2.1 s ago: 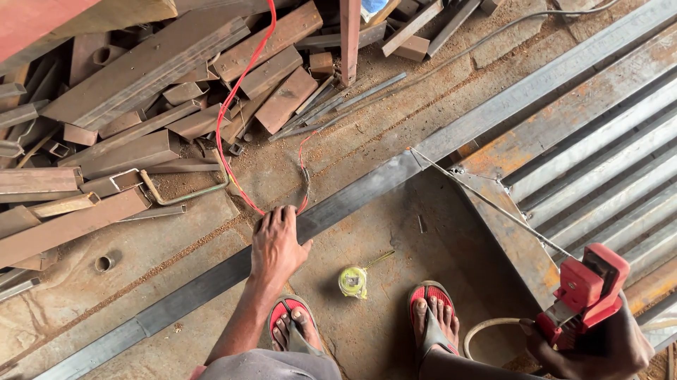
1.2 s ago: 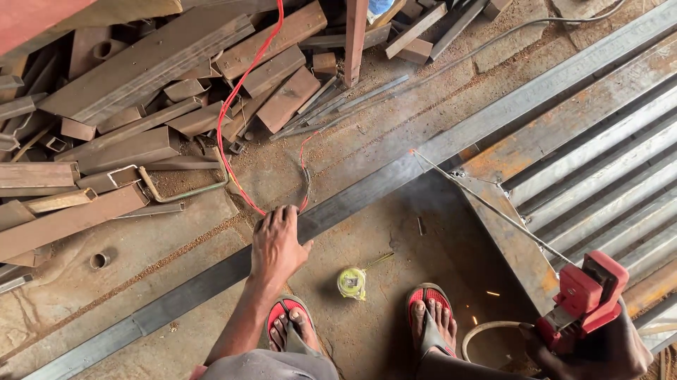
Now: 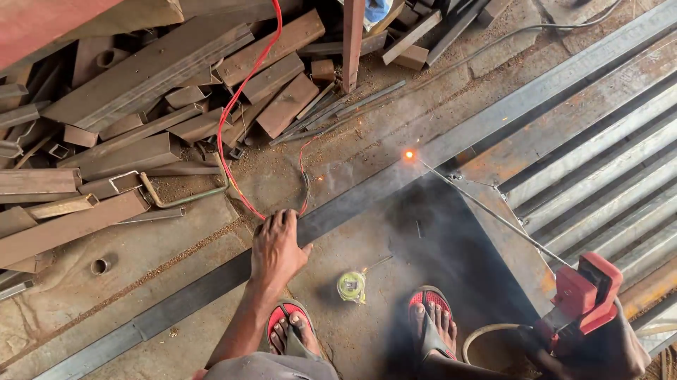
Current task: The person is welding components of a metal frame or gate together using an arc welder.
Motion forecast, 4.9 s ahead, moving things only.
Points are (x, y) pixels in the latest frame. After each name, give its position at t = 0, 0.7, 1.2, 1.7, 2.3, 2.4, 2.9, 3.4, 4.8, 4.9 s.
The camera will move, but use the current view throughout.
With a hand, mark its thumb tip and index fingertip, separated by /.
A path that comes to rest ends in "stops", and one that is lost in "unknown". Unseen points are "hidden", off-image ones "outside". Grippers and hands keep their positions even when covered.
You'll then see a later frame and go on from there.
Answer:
red electrode holder with welding rod: (581, 300) (583, 302) (580, 301) (584, 305) (590, 307) (590, 306) (582, 302) (595, 307) (586, 305) (587, 306)

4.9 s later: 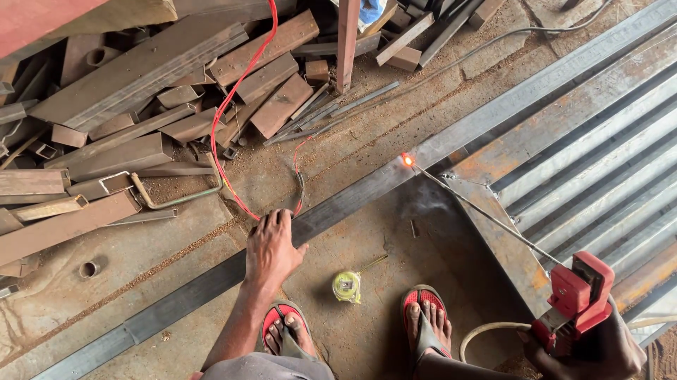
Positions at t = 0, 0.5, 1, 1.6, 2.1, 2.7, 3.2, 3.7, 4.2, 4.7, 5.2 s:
red electrode holder with welding rod: (574, 300) (588, 301) (574, 299) (580, 301) (573, 299) (574, 297) (583, 302) (576, 298) (595, 297) (608, 301) (577, 303)
right hand: (525, 326)/(576, 282) (524, 327)/(574, 283) (528, 333)/(572, 287) (530, 329)/(575, 282) (535, 334)/(559, 304) (534, 325)/(569, 284) (530, 328)/(568, 283) (526, 329)/(573, 286) (557, 314)/(582, 288) (570, 322)/(596, 295) (527, 325)/(566, 292)

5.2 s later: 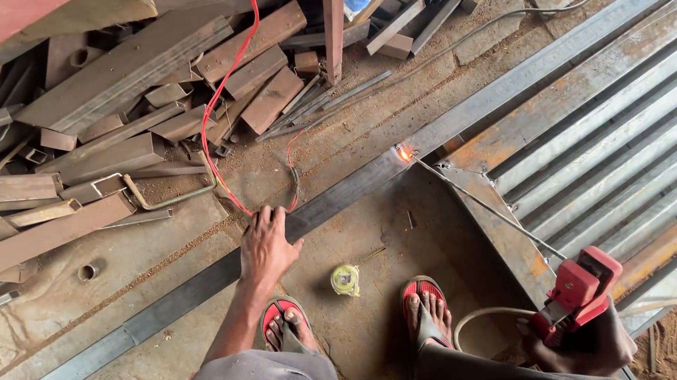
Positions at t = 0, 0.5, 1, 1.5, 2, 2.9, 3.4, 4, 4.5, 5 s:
red electrode holder with welding rod: (578, 293) (572, 293) (574, 293) (572, 294) (579, 298) (575, 296) (570, 295) (589, 302) stops
left hand: (301, 241)/(281, 217) (301, 242)/(281, 211) (300, 243)/(281, 213) (300, 243)/(282, 214) (301, 243)/(282, 215) (300, 242)/(282, 213) (300, 242)/(281, 212) (301, 241)/(280, 210) (300, 253)/(286, 221) (301, 256)/(285, 210)
right hand: (526, 317)/(567, 283) (523, 318)/(564, 283) (525, 319)/(569, 284) (527, 318)/(565, 281) (526, 320)/(567, 285) (525, 319)/(566, 285) (521, 319)/(564, 282) (535, 334)/(574, 295) (525, 318)/(569, 296) (527, 321)/(571, 291)

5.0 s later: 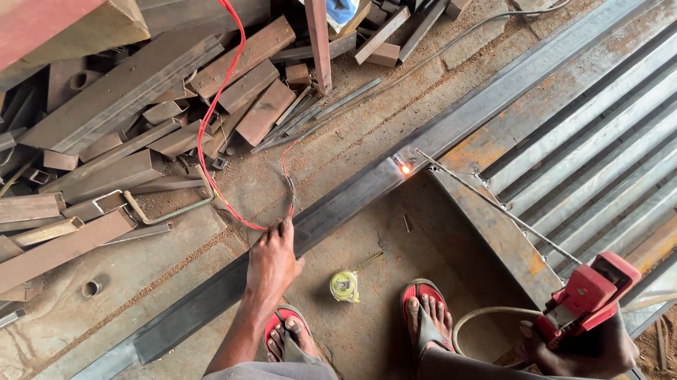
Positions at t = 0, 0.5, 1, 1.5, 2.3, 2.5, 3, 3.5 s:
red electrode holder with welding rod: (589, 298) (590, 299) (562, 277) (538, 272) (550, 274) (539, 274) (554, 281) (542, 277)
left hand: (302, 260)/(285, 215) (294, 249)/(286, 212) (300, 251)/(280, 228) (301, 252)/(278, 218) (301, 249)/(282, 221) stops
right hand: (527, 317)/(570, 286) (525, 321)/(571, 286) (514, 311)/(552, 275) (494, 298)/(540, 259) (492, 300)/(536, 265) (493, 302)/(537, 266) (500, 305)/(548, 264) (505, 306)/(541, 269)

